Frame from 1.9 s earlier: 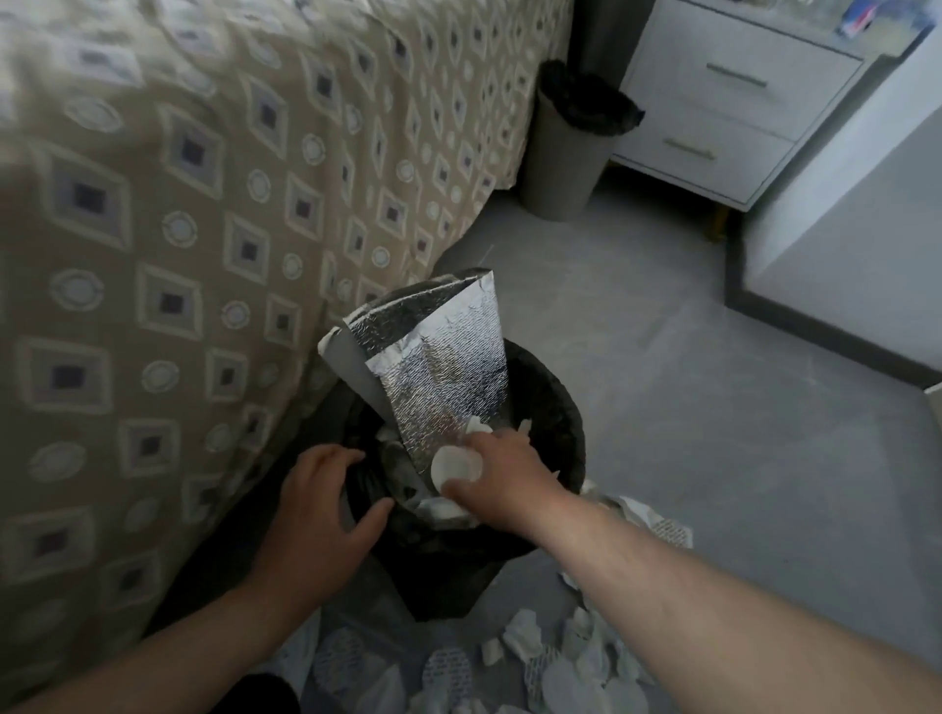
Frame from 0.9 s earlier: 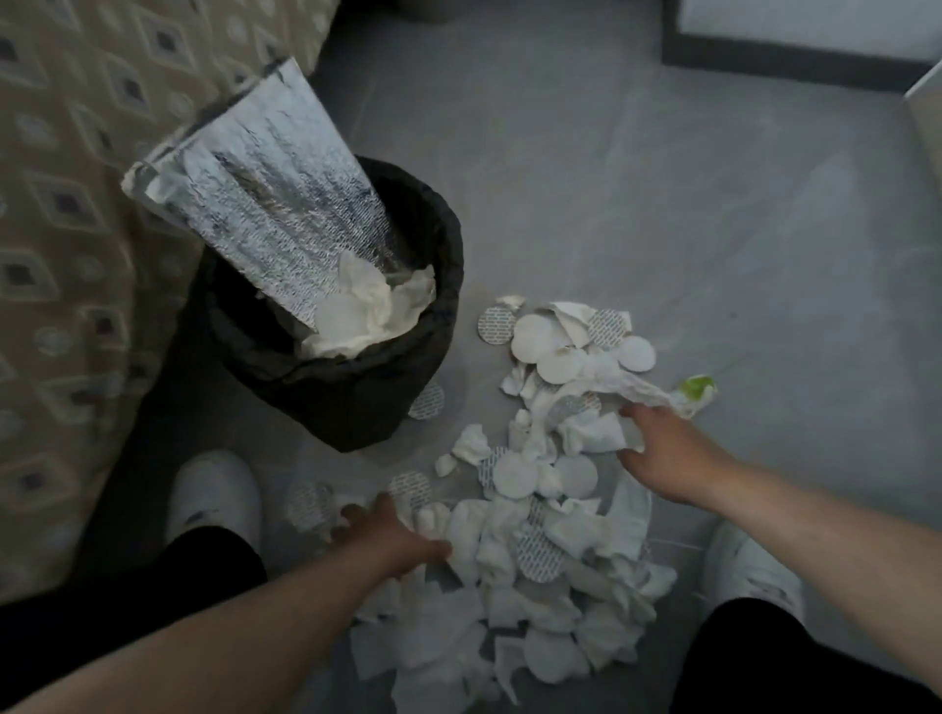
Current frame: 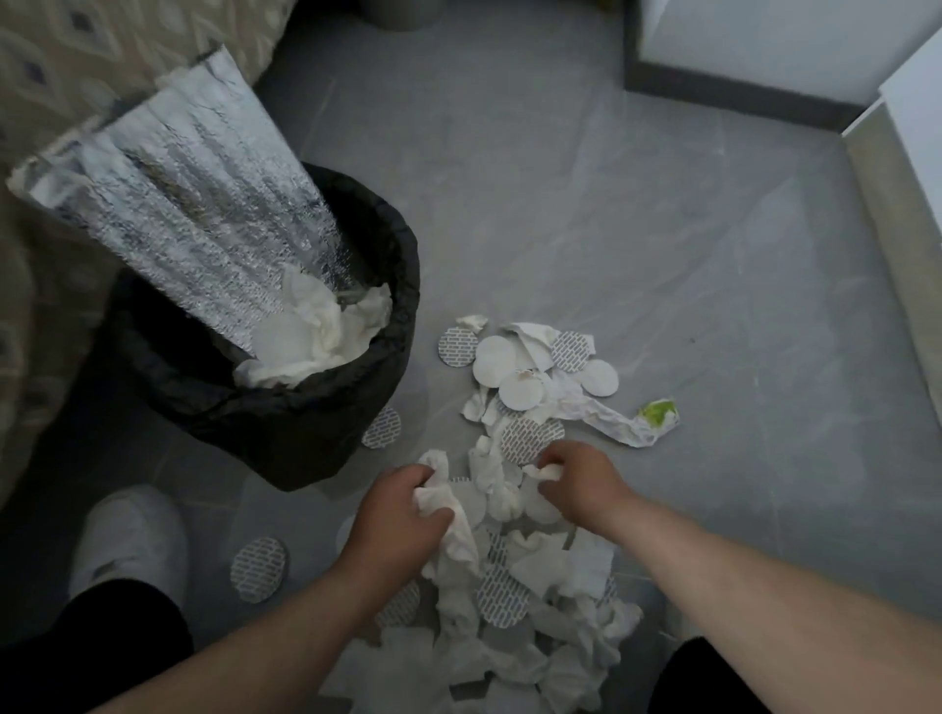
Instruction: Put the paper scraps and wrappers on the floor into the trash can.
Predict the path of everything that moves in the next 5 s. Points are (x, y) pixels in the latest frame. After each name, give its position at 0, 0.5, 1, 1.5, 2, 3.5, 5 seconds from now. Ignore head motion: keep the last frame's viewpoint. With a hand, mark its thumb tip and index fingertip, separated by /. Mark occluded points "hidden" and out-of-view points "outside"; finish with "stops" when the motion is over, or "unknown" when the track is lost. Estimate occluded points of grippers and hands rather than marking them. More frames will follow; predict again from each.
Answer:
crumpled white tissue bunch: (446, 515) (375, 346) (295, 305) (275, 337) (275, 337) (275, 337) hidden
white paper disc with scrap: (540, 493) (520, 359) (514, 366) (384, 308) (298, 311) (308, 310) hidden
paper disc and scraps: (259, 568) hidden hidden hidden hidden (277, 592) (257, 270)
large white tissue bunch: hidden hidden hidden hidden hidden (582, 530) (531, 301)
left hand: (447, 510)/(440, 487) (374, 336)/(361, 314) (306, 348)/(303, 311) (194, 387)/(180, 341) (166, 383)/(149, 300) (248, 700)/(264, 624) (248, 280)/(252, 280)
right hand: (547, 482)/(537, 470) (528, 343)/(531, 319) (515, 358)/(513, 332) (380, 286)/(372, 264) (269, 344)/(298, 312) (522, 593)/(524, 515) (526, 250)/(526, 222)

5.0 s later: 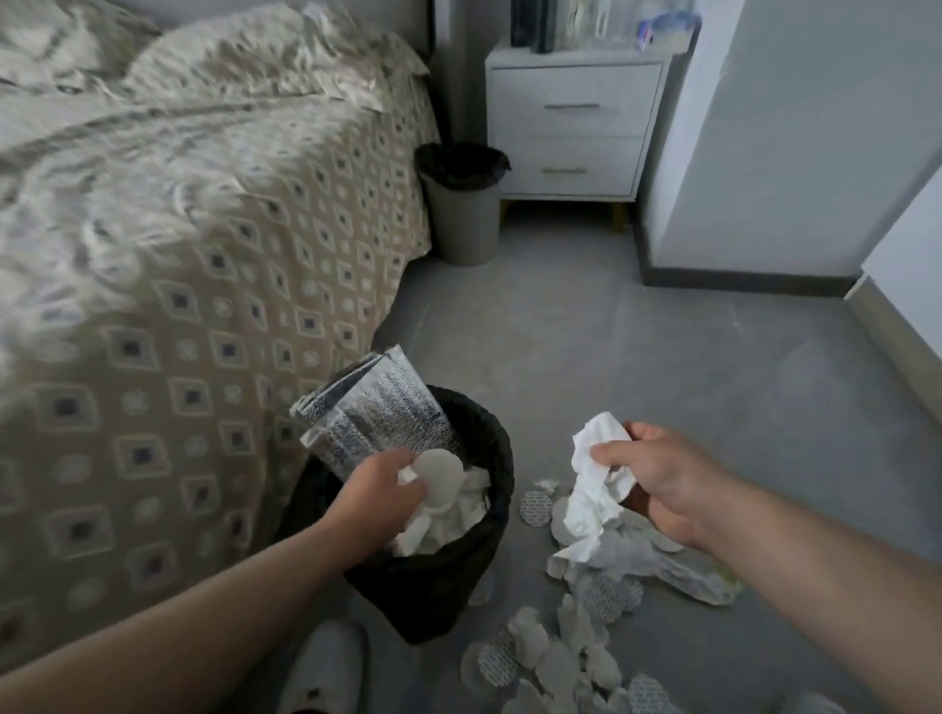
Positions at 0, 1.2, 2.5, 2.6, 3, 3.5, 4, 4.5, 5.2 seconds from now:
long white wrapper with green end: (684, 574) (684, 574) (684, 574) (684, 574) (688, 575) (666, 554) (603, 460) (550, 471) (462, 442)
large white tissue bunch: (596, 489) (412, 488) stops
crumpled scrap with printed disc: hidden hidden (534, 622) (527, 623) (534, 627) (552, 634) (452, 503) (442, 519) (442, 519)
left hand: (420, 482)/(425, 484) (364, 545)/(310, 473) (583, 641)/(506, 614) (568, 650)/(506, 618) (548, 641)/(539, 647) (568, 648)/(547, 642) (474, 510)/(456, 509) (438, 530)/(436, 484) (408, 555)/(398, 505)
right hand: (588, 458)/(586, 441) (418, 471)/(436, 447) (712, 598)/(712, 596) (722, 606)/(721, 604) (725, 585)/(747, 551) (695, 588)/(699, 601) (613, 505)/(634, 514) (548, 506)/(564, 508) (477, 447)/(482, 428)

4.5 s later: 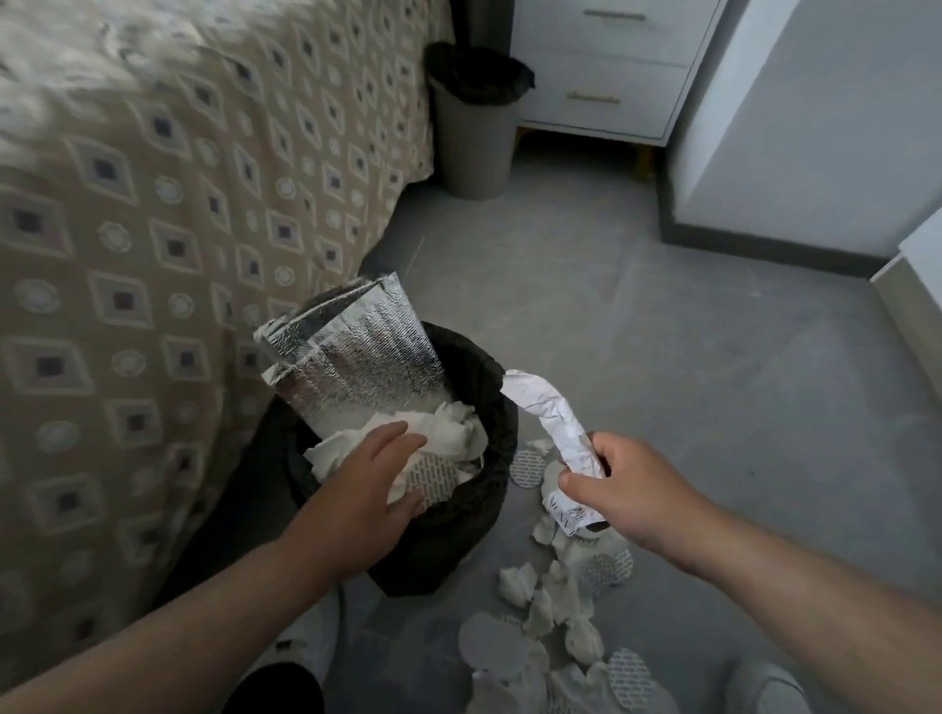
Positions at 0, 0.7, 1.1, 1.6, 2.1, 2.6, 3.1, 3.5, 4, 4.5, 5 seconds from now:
long white wrapper with green end: (562, 434) (464, 386) stops
small crumpled tissue wad: hidden hidden (581, 599) (566, 608) (545, 603) (475, 488) (417, 437) (375, 462) hidden hidden hidden
tissue strip with printed discs: hidden hidden (610, 556) (610, 556) (603, 554) (675, 498) (565, 443) (410, 412) (377, 452) (406, 432) (406, 432)
left hand: (424, 492)/(425, 437) (388, 521)/(378, 460) (565, 634)/(583, 563) (550, 613)/(565, 593) (534, 603)/(541, 583) (513, 488)/(514, 487) (426, 482)/(426, 442) (358, 497)/(333, 440) (340, 508)/(302, 425) (479, 615)/(491, 547) (559, 568)/(494, 519)
right hand: (560, 475)/(577, 479) (480, 399)/(486, 377) (675, 552)/(673, 549) (609, 577)/(600, 504) (621, 562)/(608, 550) (678, 487)/(674, 479) (586, 448)/(581, 437) (446, 417)/(434, 405) (384, 479)/(403, 420) (604, 452)/(605, 418) (611, 499)/(624, 464)

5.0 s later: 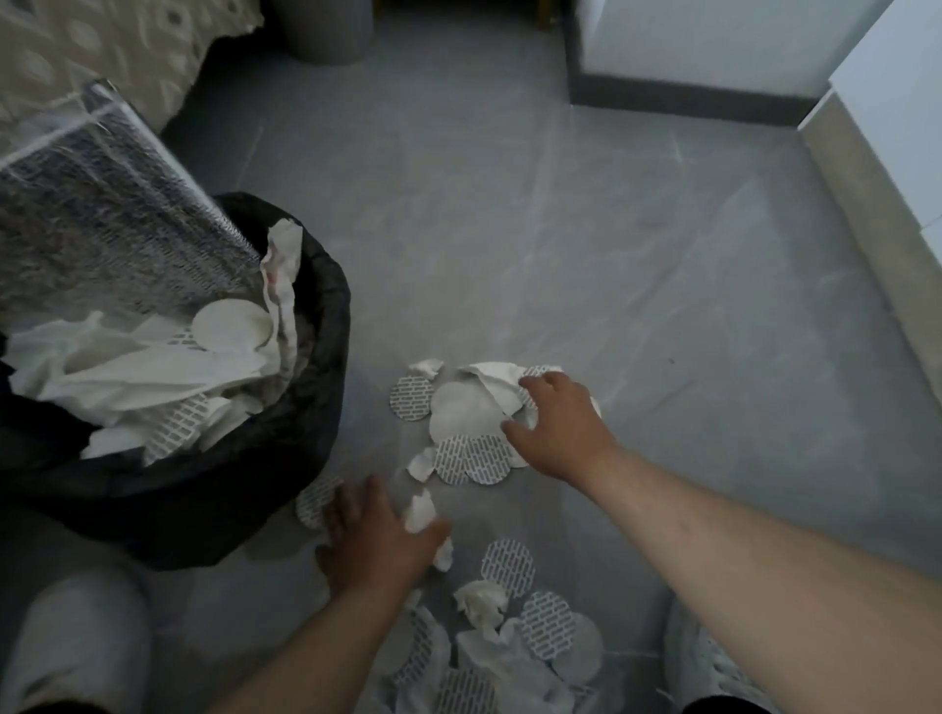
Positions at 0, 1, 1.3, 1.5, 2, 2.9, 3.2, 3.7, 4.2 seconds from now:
twisted white tissue scrap: (427, 523) (442, 533) (440, 495) (412, 462) (184, 338) (117, 365) (117, 365) hidden hidden
bunch of paper discs and tissue: (508, 395) (489, 470) (527, 428) (550, 371) (404, 337) (126, 243) (172, 347) (218, 350) (218, 350)
left hand: (447, 512)/(369, 467) (416, 578)/(428, 542) (421, 498)/(436, 482) (364, 484)/(380, 501) (93, 376)/(128, 353) outside outside (136, 610)/(195, 478) (461, 427)/(462, 366)
right hand: (503, 421)/(520, 376) (492, 480)/(499, 481) (518, 443)/(524, 428) (533, 386)/(529, 360) (360, 352)/(365, 325) (75, 253)/(66, 242) (150, 381)/(155, 293) (208, 349)/(251, 285) (569, 442)/(584, 395)

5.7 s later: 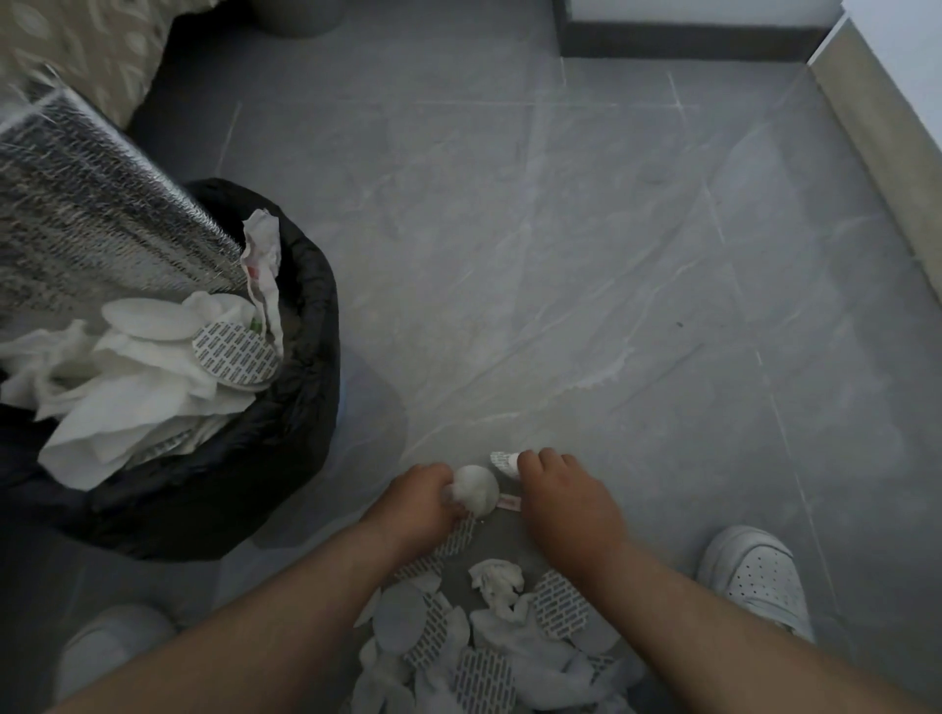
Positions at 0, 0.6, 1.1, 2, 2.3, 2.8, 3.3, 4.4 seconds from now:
printed disc with small scraps: (468, 498) (255, 383) (195, 363) (152, 419) stops
stack of white and printed discs: (508, 465) (496, 291) (310, 334) (199, 339) (193, 326) stops
bunch of white paper discs: hidden hidden hidden hidden (383, 603) (383, 603) (366, 589) (385, 591)
long tissue with printed disc: hidden hidden hidden hidden (544, 624) (544, 624) (523, 613) (534, 526)
left hand: (464, 504)/(449, 497) (214, 345)/(206, 367) (155, 392)/(143, 328) outside (147, 617)/(201, 463) (483, 649)/(417, 577) (402, 616)/(424, 599) (375, 561)/(380, 550)
right hand: (538, 521)/(531, 493) (540, 292)/(522, 295) (327, 343)/(321, 346) (133, 453)/(175, 356) (297, 375)/(333, 312) (564, 627)/(580, 579) (506, 695)/(522, 571) (543, 529)/(523, 527)

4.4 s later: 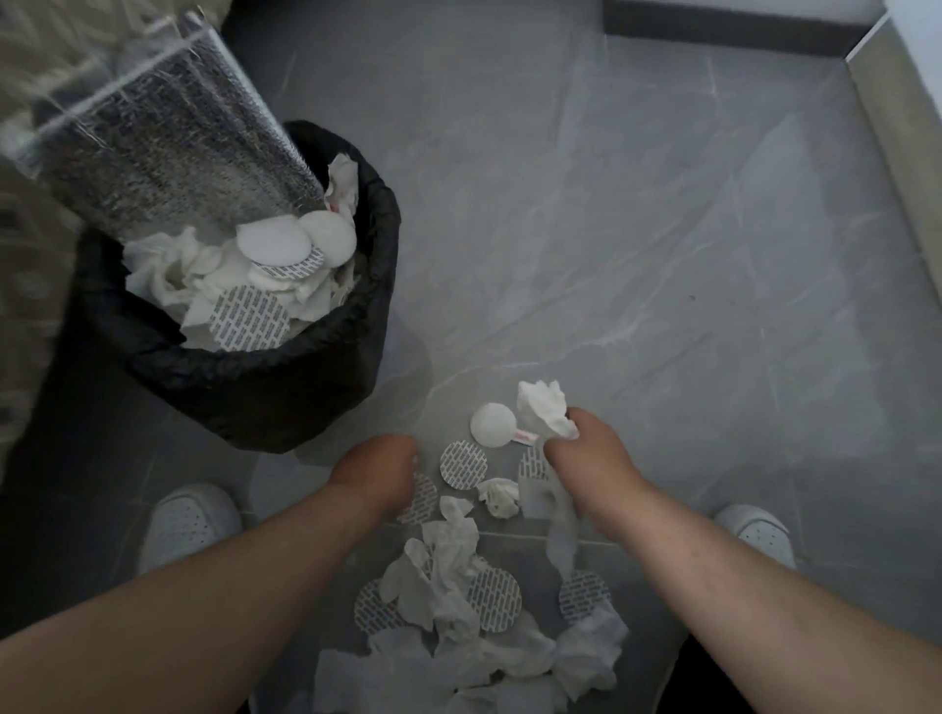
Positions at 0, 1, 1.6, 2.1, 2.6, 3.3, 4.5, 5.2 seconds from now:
bunch of white paper discs: (412, 496) (75, 234) (75, 234) hidden hidden hidden hidden hidden
long tissue with printed disc: (548, 449) (281, 146) (258, 252) (270, 245) (270, 245) (270, 245) (270, 245) hidden
printed discs with tissue scrap: (462, 468) (462, 468) (462, 468) (462, 468) (462, 468) (454, 498) (185, 245) (140, 249)
white disc with tissue wad: (493, 425) (493, 425) (493, 425) (493, 425) (493, 425) (509, 474) (367, 244) (274, 259)
left hand: (407, 469)/(410, 462) (190, 306)/(184, 279) (128, 323)/(122, 259) (464, 505)/(480, 431) (492, 546)/(457, 455) (449, 521)/(438, 512) (180, 282)/(159, 234) (149, 307)/(138, 242)
right hand: (557, 445)/(541, 441) (250, 155)/(211, 116) (233, 311)/(226, 276) (539, 377)/(543, 350) (504, 514)/(467, 421) (512, 487)/(510, 482) (337, 284)/(318, 261) (226, 283)/(252, 224)

